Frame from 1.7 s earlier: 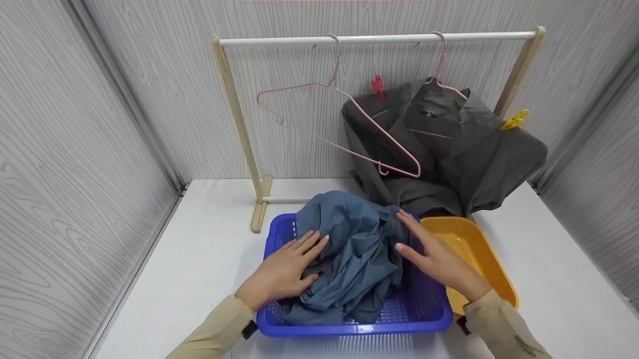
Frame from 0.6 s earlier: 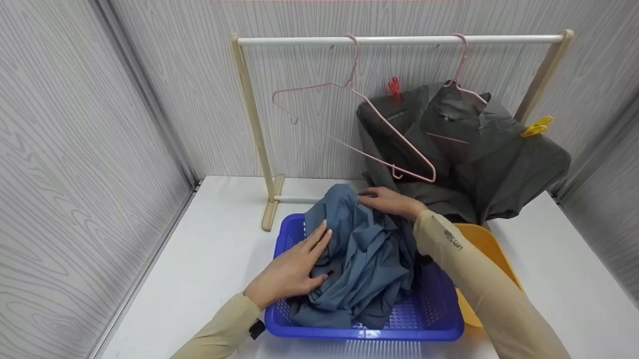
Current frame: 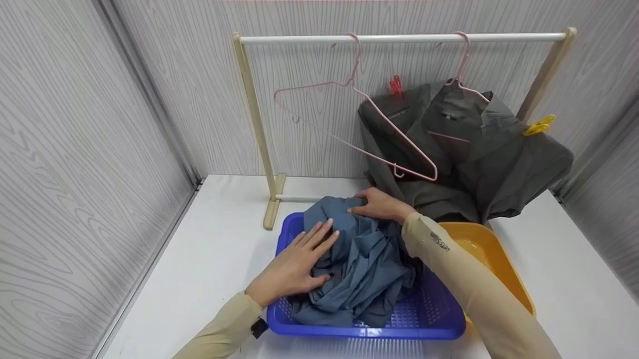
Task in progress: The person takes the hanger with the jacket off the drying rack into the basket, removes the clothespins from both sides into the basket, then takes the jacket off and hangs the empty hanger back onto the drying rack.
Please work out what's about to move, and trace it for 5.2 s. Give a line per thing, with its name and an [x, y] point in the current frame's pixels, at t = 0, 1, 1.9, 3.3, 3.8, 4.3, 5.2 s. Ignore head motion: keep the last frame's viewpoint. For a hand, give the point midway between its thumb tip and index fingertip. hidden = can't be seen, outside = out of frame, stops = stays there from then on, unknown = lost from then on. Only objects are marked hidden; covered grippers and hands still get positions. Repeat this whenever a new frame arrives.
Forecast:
blue garment: [357, 261] [357, 263] [368, 263] [371, 264] [370, 264] [369, 262] [357, 271]
left hand: [330, 249] [331, 246] [338, 271] [341, 263] [341, 261] [340, 259] [332, 242]
right hand: [345, 202] [350, 235] [381, 285] [397, 207] [390, 210] [390, 210] [385, 274]

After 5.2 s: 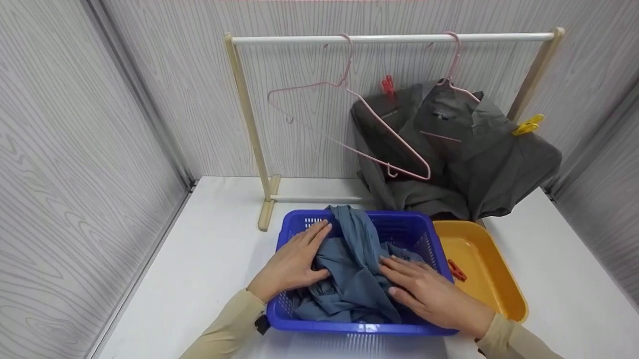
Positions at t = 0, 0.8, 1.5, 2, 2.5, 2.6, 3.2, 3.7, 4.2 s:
left hand: [326, 242] [330, 206] [347, 214] [353, 207] [356, 227] [352, 236] [339, 282] [339, 274] [274, 183]

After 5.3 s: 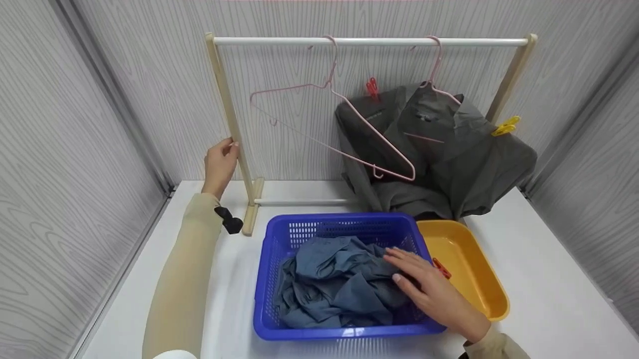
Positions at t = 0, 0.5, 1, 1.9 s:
right hand: [386, 258] [505, 147] [499, 136] unknown

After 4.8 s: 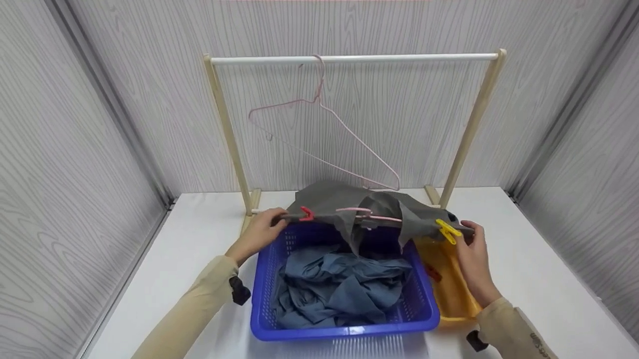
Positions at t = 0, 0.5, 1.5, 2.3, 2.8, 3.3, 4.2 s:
dark gray jacket: [367, 210] [354, 215] [352, 220] [351, 231] [352, 234] stops
pink wire hanger: [365, 215] [334, 243] [354, 190] [338, 189] [343, 199] stops
yellow clothespin: [448, 231] [420, 245] [438, 217] [423, 212] [419, 224] [423, 229] [415, 222]
red clothespin: [307, 214] [283, 232] [295, 207] [284, 211] [290, 217] [286, 219] [283, 221]
left hand: [286, 215] [273, 217] [273, 215] [252, 229] [261, 230] stops
right hand: [453, 220] [430, 226] [446, 220] [436, 223] [432, 232] [431, 217] [414, 213]

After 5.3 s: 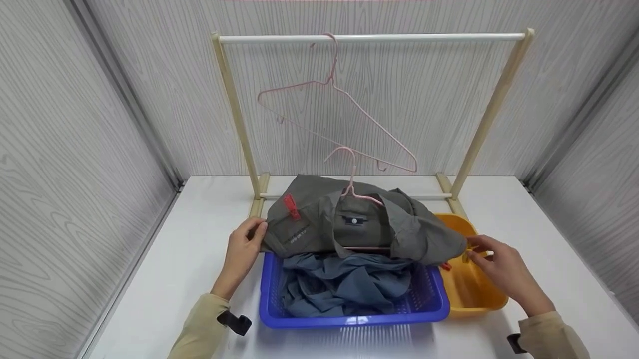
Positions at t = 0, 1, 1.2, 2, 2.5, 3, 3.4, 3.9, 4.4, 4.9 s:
pink wire hanger: [350, 187] [351, 188] [353, 173] [354, 189] [354, 189] [357, 170] [352, 186] stops
red clothespin: [291, 206] [291, 206] [291, 206] [292, 200] [291, 196] [311, 190] [362, 193] [439, 206] [479, 236] [455, 280]
right hand: [460, 242] [367, 191] [326, 198] [282, 206] [282, 198] [301, 193] [356, 193] [434, 206] [471, 230] [461, 224]

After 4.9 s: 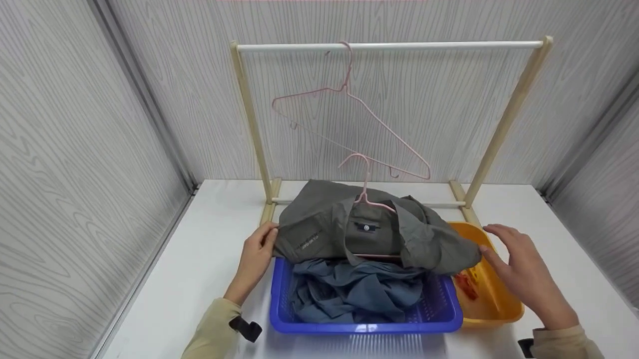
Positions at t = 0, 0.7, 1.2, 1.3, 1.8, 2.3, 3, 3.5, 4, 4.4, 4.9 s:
left hand: [276, 224] [277, 226] [267, 234] [268, 234] [285, 226] [284, 227] [282, 230] [283, 230] [274, 232] stops
right hand: [475, 234] [456, 232] [450, 235] [450, 235] [444, 228] [404, 214] [413, 219] [439, 228] [449, 224] [460, 227] unknown

